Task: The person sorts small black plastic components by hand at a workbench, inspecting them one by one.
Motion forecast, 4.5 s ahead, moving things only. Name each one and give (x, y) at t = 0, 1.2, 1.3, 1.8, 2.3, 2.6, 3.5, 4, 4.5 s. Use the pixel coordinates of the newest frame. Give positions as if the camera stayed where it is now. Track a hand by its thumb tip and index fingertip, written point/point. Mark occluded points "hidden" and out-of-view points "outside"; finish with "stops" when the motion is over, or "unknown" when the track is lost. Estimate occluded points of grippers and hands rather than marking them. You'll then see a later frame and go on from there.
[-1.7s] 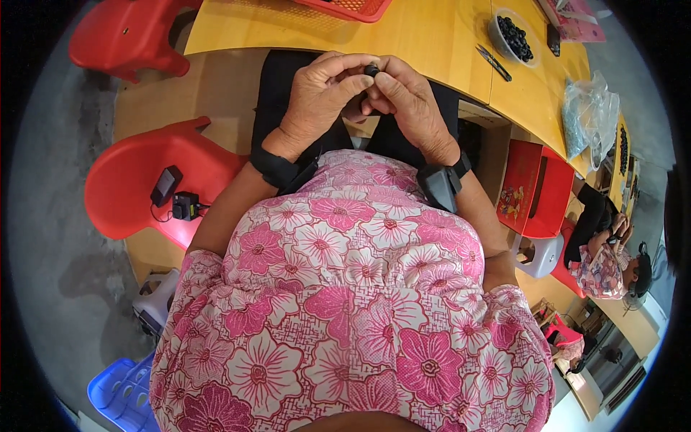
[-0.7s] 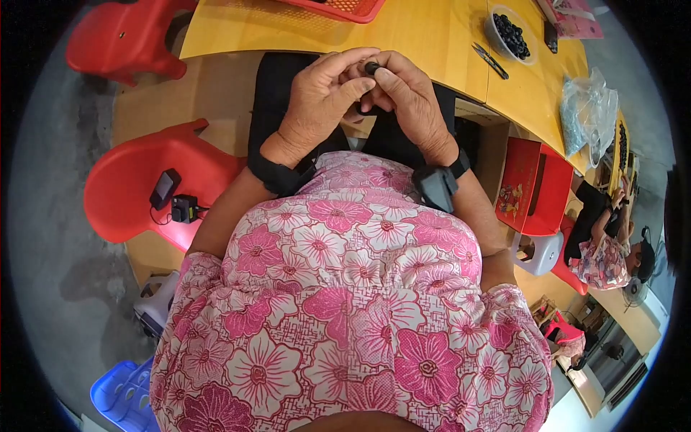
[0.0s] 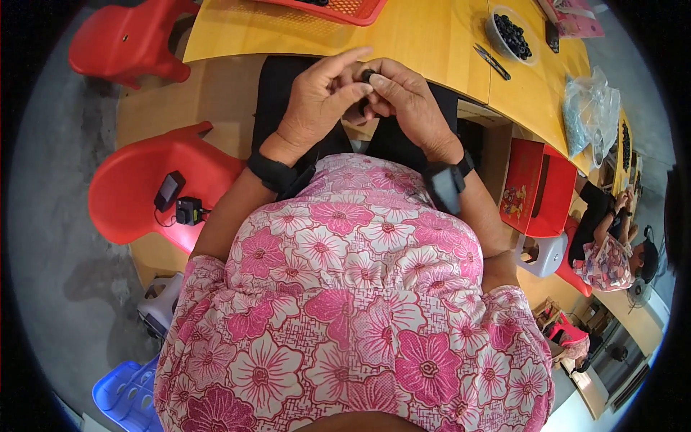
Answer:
left hand: (366, 90)/(367, 65) (370, 80)/(373, 67) (368, 80)/(369, 68) (371, 80)/(370, 70) (389, 82)/(390, 67) (382, 79)/(382, 69) (331, 86)/(335, 70) (327, 79)/(332, 69) (326, 77)/(332, 70)
right hand: (373, 78)/(363, 89) (395, 62)/(373, 76) (392, 63)/(371, 76) (392, 66)/(378, 81) (386, 78)/(373, 76) (380, 75)/(370, 74) (513, 24)/(520, 22) outside (353, 4)/outside

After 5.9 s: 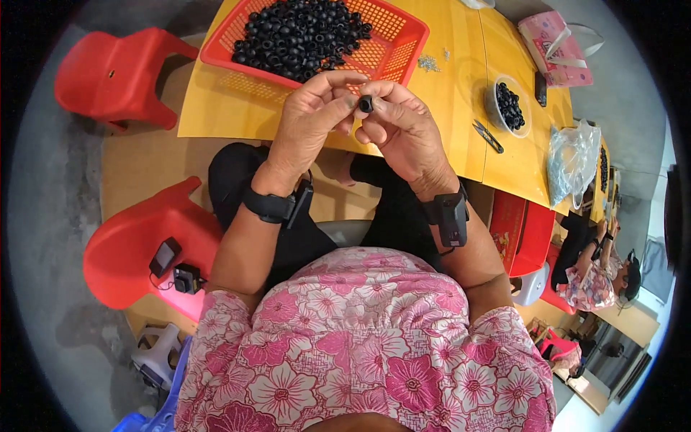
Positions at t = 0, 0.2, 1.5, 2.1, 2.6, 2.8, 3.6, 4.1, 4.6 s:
small black plastic ring component: (366, 104) (366, 98) (371, 146) (372, 147) (363, 135) (370, 139) (375, 127) (383, 135) (384, 140)
left hand: (352, 97)/(361, 82) (360, 108)/(364, 83) (372, 156)/(368, 145) (374, 157)/(372, 147) (363, 142)/(365, 136) (368, 141)/(369, 131) (373, 136)/(375, 120) (381, 144)/(381, 134) (383, 146)/(383, 139)
right hand: (381, 99)/(367, 92) (381, 96)/(368, 88) (447, 82)/(449, 74) (441, 85)/(442, 83) (393, 146)/(398, 139) (380, 161)/(386, 150) (389, 133)/(383, 131) (398, 131)/(391, 131) (393, 138)/(391, 136)

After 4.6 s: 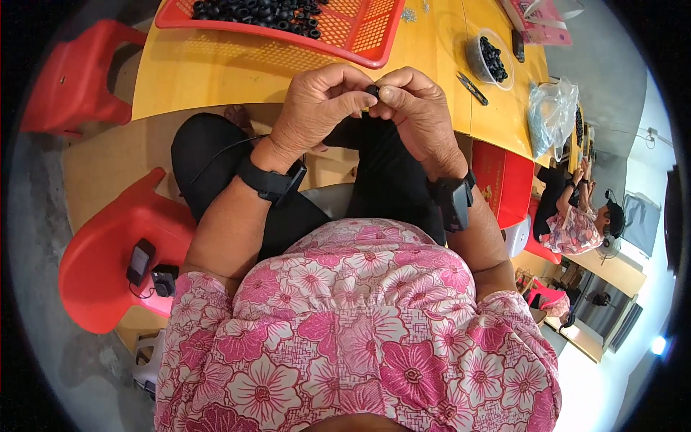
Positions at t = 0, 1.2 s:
right hand: (383, 90)/(380, 88) (334, 11)/(327, 6)

